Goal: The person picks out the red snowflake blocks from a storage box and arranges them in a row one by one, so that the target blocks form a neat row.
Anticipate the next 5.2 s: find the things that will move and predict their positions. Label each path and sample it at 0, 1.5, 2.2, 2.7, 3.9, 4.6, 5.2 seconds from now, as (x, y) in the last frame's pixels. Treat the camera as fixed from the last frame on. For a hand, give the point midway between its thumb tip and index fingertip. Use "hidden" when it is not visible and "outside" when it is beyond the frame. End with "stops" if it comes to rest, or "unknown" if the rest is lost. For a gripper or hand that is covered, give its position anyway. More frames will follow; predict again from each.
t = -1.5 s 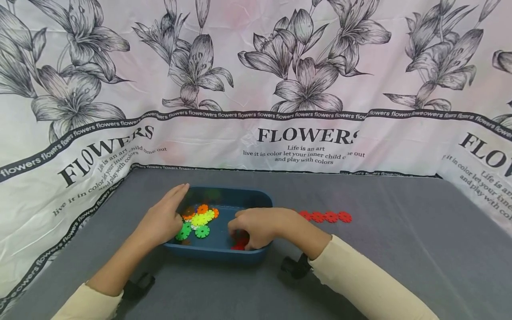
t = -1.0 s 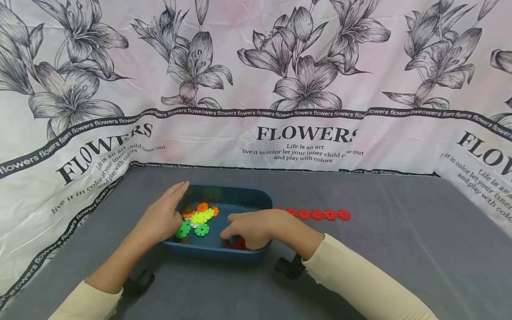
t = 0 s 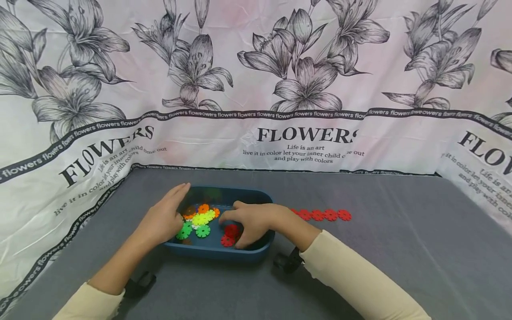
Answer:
red snowflake block: (230, 240) (239, 227) (238, 218) (239, 216) (261, 202) (286, 201) (316, 201)
right hand: (232, 235) (239, 231) (239, 219) (240, 211) (269, 198) (294, 198) (324, 199)

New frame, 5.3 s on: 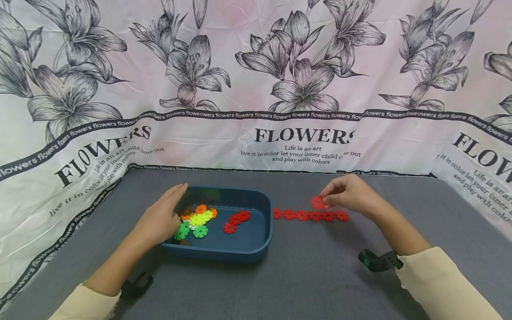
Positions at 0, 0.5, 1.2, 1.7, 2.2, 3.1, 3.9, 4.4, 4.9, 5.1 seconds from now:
red snowflake block: (318, 203) (351, 209) (355, 215) stops
right hand: (326, 200) (355, 208) (357, 214) (355, 216) (352, 210) (237, 221) (236, 227) stops

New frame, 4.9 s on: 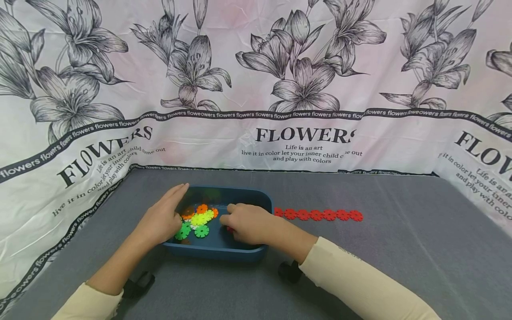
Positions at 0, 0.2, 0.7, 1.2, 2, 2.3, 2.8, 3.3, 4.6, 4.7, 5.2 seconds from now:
red snowflake block: (230, 228) (229, 228) (228, 226) (227, 224) (236, 216) (245, 212) (262, 209) (289, 207) (359, 205) (362, 207) (371, 215)
right hand: (233, 228) (233, 227) (233, 226) (230, 222) (242, 214) (252, 210) (270, 204) (298, 203) (366, 202) (369, 204) (378, 213)

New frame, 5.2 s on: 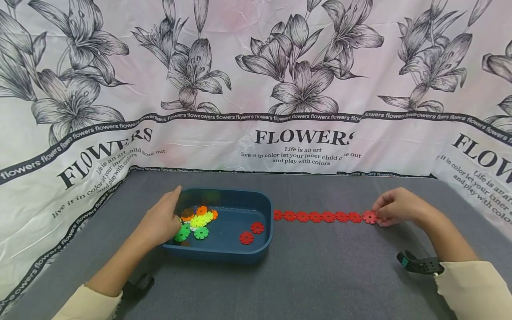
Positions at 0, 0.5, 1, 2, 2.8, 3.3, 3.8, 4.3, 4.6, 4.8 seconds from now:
red snowflake block: (246, 237) (246, 237) (246, 237) (246, 237) (246, 237) (242, 238) (238, 239) (237, 242) stops
right hand: (377, 214) (376, 215) (367, 217) (363, 209) (269, 204) (234, 235) (242, 237) stops

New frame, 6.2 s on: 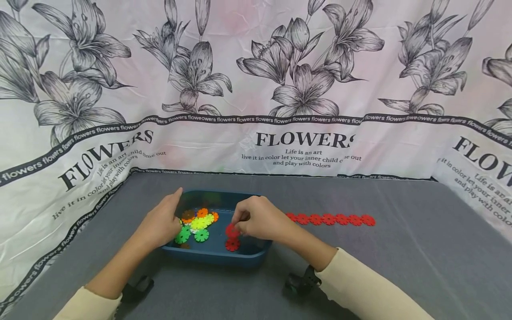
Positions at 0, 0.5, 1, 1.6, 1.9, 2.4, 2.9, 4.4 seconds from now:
red snowflake block: (233, 231) (245, 223) (260, 218) (280, 213) (292, 210) (314, 205) (338, 204) (383, 221)
right hand: (240, 227) (253, 219) (268, 214) (290, 208) (300, 207) (321, 203) (344, 201) (384, 215)

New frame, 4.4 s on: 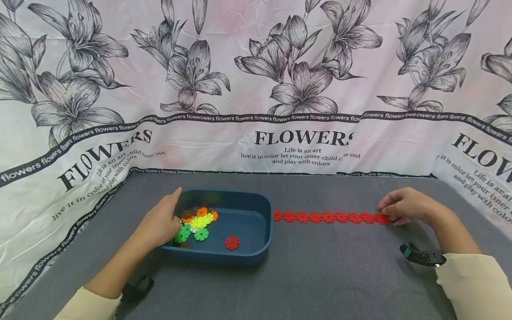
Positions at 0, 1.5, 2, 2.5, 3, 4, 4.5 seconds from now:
red snowflake block: (232, 243) (232, 243) (232, 243) (236, 245) (235, 237) (254, 219) (273, 214)
right hand: (383, 212) (272, 211) (235, 245) (240, 243) (237, 232) (259, 214) (279, 209)

